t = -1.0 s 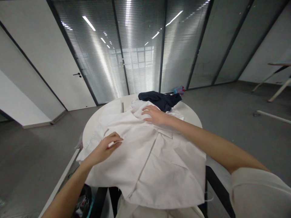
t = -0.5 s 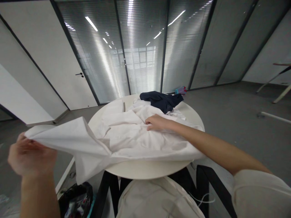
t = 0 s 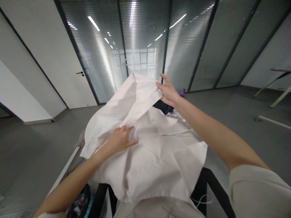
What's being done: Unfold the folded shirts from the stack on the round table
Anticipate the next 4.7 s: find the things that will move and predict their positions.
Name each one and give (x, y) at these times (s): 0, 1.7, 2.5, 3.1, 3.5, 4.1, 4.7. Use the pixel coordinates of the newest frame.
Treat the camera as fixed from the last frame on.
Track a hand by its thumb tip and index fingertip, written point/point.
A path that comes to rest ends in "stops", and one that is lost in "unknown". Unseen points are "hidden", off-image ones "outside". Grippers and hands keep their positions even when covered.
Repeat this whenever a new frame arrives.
white shirt: (145, 142) (161, 95) (164, 99) stops
white shirt: hidden hidden (131, 123) (138, 133) (141, 143) (139, 132) (139, 140)

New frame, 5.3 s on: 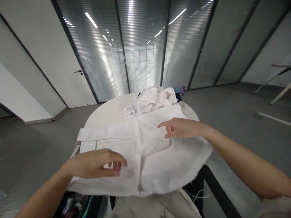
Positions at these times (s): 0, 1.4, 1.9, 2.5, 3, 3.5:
white shirt: (141, 154) (139, 141) (153, 124) (150, 127) (149, 126) (149, 130)
left hand: (120, 173)/(127, 169) (119, 128)/(120, 130) (71, 125)/(72, 127) (120, 139)/(122, 129) (115, 132)/(114, 132) (107, 112)/(104, 110)
right hand: (164, 137)/(158, 131) (143, 107)/(149, 86) (172, 94)/(182, 86) (165, 112)/(163, 107) (170, 90)/(164, 91) unknown

